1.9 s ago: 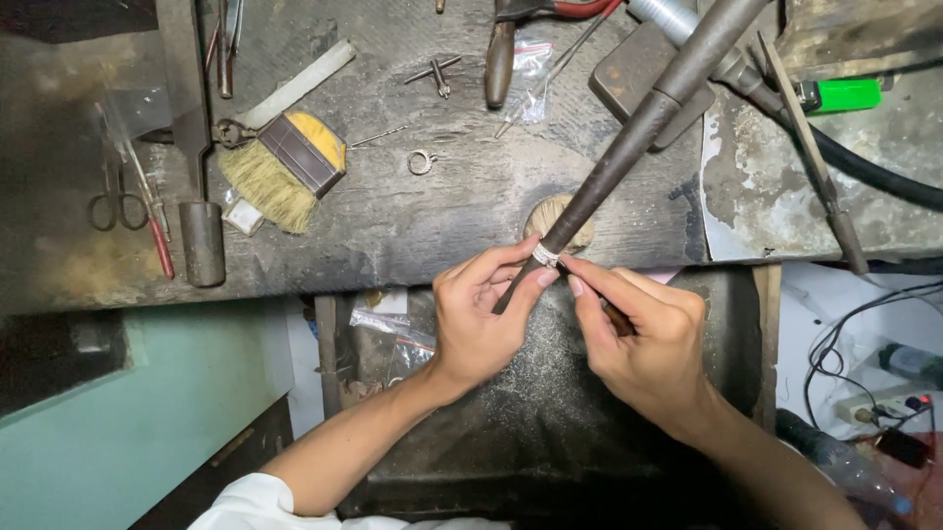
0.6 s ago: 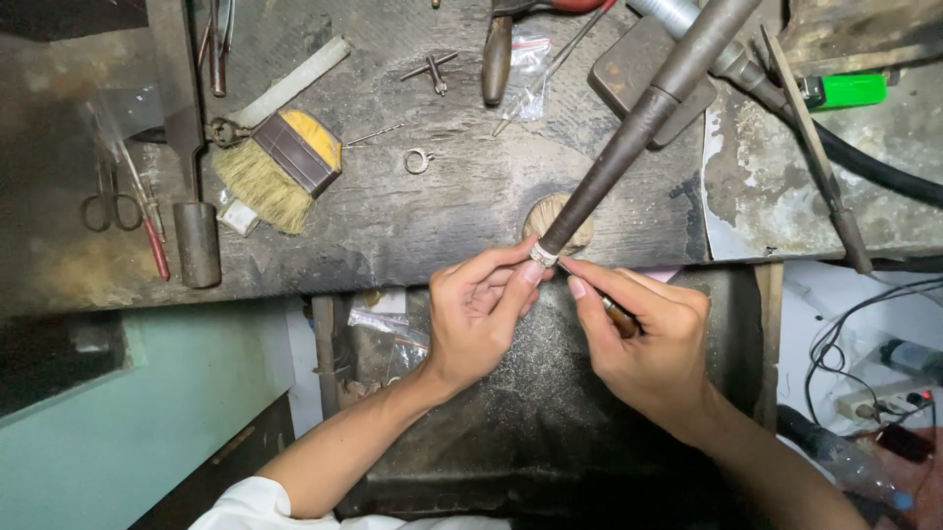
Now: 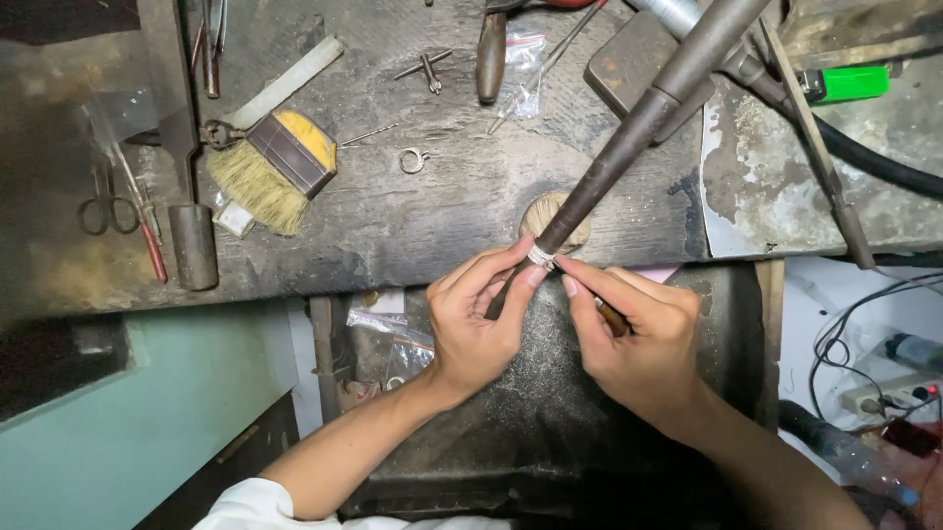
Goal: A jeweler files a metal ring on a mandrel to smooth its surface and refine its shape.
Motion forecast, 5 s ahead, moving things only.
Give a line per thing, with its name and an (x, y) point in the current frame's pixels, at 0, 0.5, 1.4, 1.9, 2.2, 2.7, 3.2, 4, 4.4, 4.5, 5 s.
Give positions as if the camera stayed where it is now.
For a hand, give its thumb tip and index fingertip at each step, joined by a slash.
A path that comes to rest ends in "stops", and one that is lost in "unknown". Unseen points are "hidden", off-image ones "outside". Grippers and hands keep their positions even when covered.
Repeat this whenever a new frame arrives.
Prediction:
tapered steel ring mandrel: (626, 143) (625, 144) (628, 141) (626, 146) (628, 147) (623, 146) (621, 156) (624, 148) (609, 150) (608, 149) (617, 148)
small wooden-handled metal tool: (600, 303) (597, 305) (596, 299) (599, 297) (592, 305) (604, 288) (598, 299) (635, 290) (614, 292) (611, 295) (601, 300)
right hand: (575, 278)/(553, 264) (574, 279)/(552, 262) (572, 271)/(557, 278) (572, 272)/(558, 277) (573, 274)/(558, 280) (568, 275)/(559, 281) (572, 276)/(562, 281) (607, 270)/(592, 263) (593, 273)/(573, 264) (589, 275)/(569, 264) (578, 279)/(557, 268)

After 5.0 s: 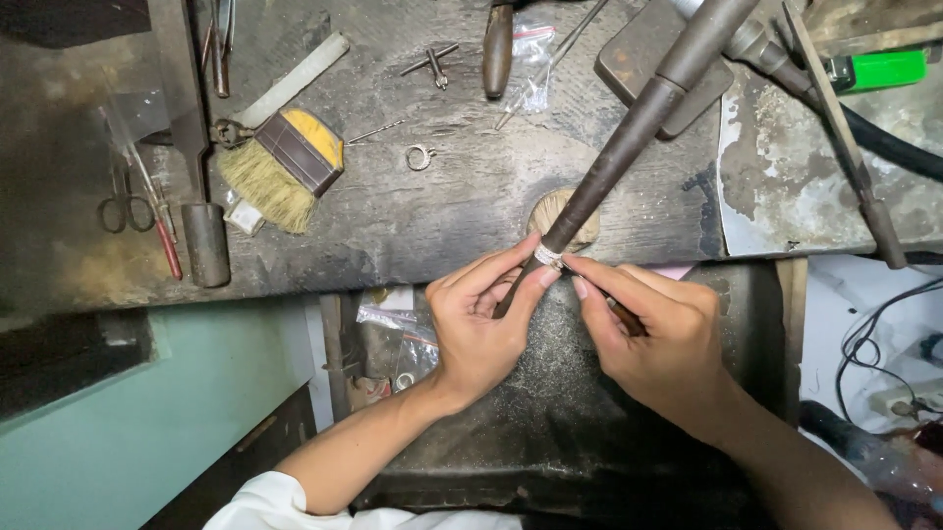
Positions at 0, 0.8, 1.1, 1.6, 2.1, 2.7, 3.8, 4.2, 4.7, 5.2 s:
tapered steel ring mandrel: (626, 143) (634, 147) (635, 150) (644, 151) (644, 154) (643, 153) (642, 152) (632, 147) stops
small wooden-handled metal tool: (609, 300) (614, 297) (608, 290) (611, 297) (610, 299) (609, 303) (616, 293) (641, 282) stops
left hand: (549, 273)/(534, 238) (550, 270)/(536, 235) (548, 268)/(541, 249) (549, 266)/(541, 252) (548, 263)/(543, 254) (548, 264)/(543, 257) (544, 267)/(539, 253) stops
right hand: (585, 278)/(563, 267) (583, 273)/(565, 268) (581, 275)/(565, 272) (580, 272)/(566, 275) (581, 273)/(567, 278) (579, 285)/(570, 286) (583, 274)/(579, 284) (608, 263)/(603, 259) (601, 263)/(599, 255) (604, 259)/(601, 248)

